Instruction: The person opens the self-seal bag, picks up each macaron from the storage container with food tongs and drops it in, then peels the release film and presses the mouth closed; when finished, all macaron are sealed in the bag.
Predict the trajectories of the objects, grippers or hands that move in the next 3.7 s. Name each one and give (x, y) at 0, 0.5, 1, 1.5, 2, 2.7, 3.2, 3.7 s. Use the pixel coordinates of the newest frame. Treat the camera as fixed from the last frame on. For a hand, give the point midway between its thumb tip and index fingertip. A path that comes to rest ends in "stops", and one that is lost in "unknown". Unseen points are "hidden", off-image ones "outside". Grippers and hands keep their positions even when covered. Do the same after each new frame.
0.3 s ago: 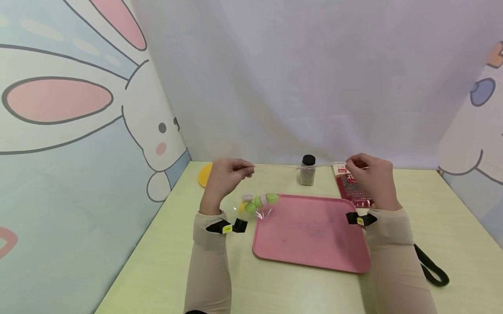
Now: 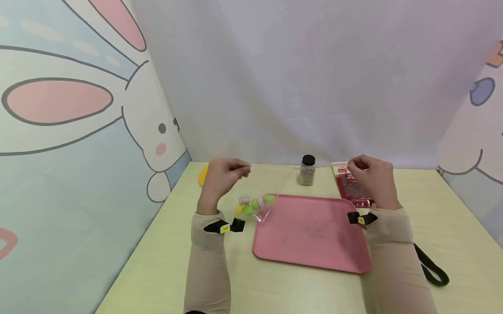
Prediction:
clear self-seal bag with macarons: (257, 194) (252, 194) (249, 194) (256, 194) (274, 200) (286, 201) (282, 202) (298, 196)
thin release film strip: (324, 166) (338, 175) hidden hidden hidden hidden hidden hidden
left hand: (249, 169) (245, 168) (243, 168) (250, 171) (265, 175) (271, 181) stops
right hand: (354, 165) (351, 173) (344, 195) (329, 188) (297, 184) (309, 186) (309, 190) (319, 178)

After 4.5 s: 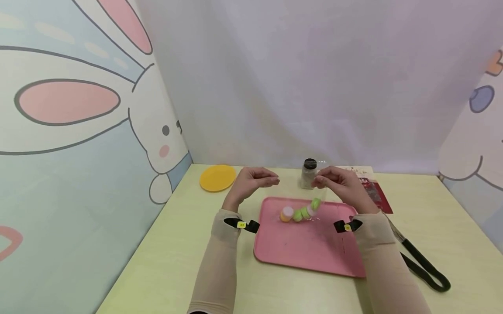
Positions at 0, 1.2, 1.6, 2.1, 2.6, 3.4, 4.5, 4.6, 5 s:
clear self-seal bag with macarons: (299, 198) (299, 202) (299, 202) (300, 201) (299, 204) (299, 203) (298, 202) (296, 200) (275, 196)
left hand: (277, 180) (275, 182) (274, 182) (277, 182) (292, 193) (277, 188) (279, 190) (277, 185) (256, 179)
right hand: (320, 181) (326, 184) (326, 184) (324, 187) (316, 187) (325, 192) (326, 194) (325, 190) (306, 193)

